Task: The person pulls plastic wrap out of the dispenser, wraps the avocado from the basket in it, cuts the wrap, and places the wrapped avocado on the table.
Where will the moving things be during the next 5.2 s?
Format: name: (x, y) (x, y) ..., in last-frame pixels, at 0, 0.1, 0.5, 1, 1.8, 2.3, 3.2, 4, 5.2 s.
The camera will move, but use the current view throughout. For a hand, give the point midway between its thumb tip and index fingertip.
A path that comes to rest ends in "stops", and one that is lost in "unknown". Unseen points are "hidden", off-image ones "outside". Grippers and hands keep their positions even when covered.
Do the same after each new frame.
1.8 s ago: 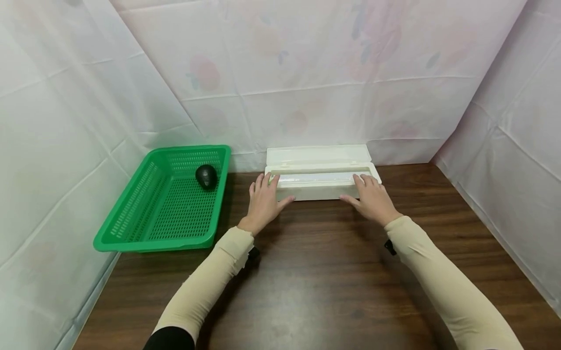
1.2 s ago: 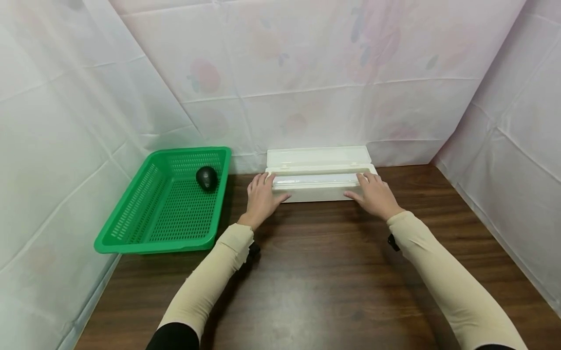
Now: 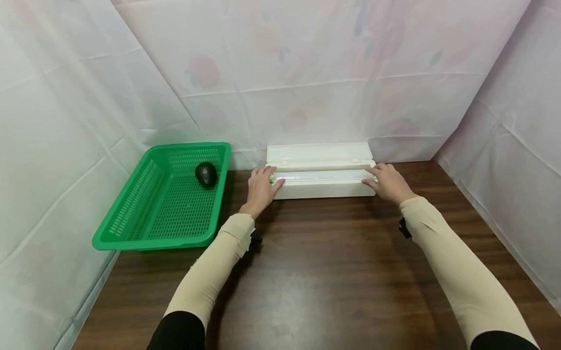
right hand: (358, 176) (359, 176) (359, 177) (360, 177) (362, 179) (361, 177) (359, 170) (365, 171) (368, 164)

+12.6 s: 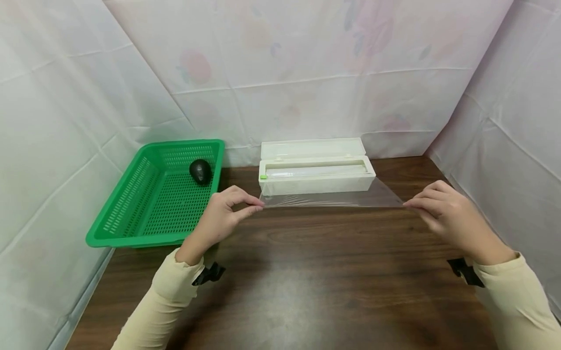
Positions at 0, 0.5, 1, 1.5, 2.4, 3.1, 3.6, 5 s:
clear plastic wrap: (326, 193) (327, 205) (326, 213) (324, 219) stops
left hand: (253, 209) (258, 232) (261, 245) (264, 255) stops
right hand: (403, 208) (394, 224) (390, 246) (385, 254) (375, 259) stops

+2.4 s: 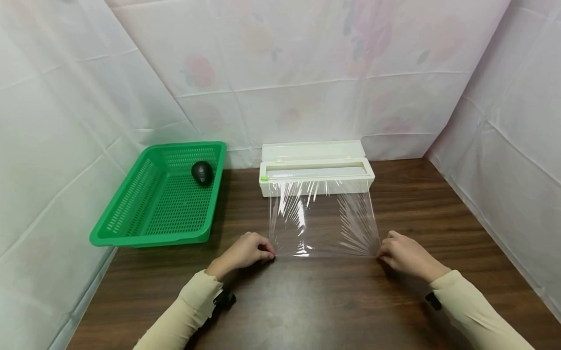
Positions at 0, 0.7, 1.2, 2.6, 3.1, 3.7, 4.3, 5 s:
left hand: (266, 259) (267, 258) (269, 258) (267, 257) (265, 250) (263, 230) (252, 211) (242, 191)

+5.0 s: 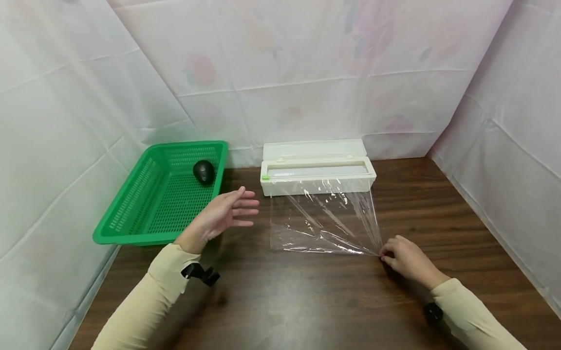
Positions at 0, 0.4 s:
left hand: (243, 190) (234, 183)

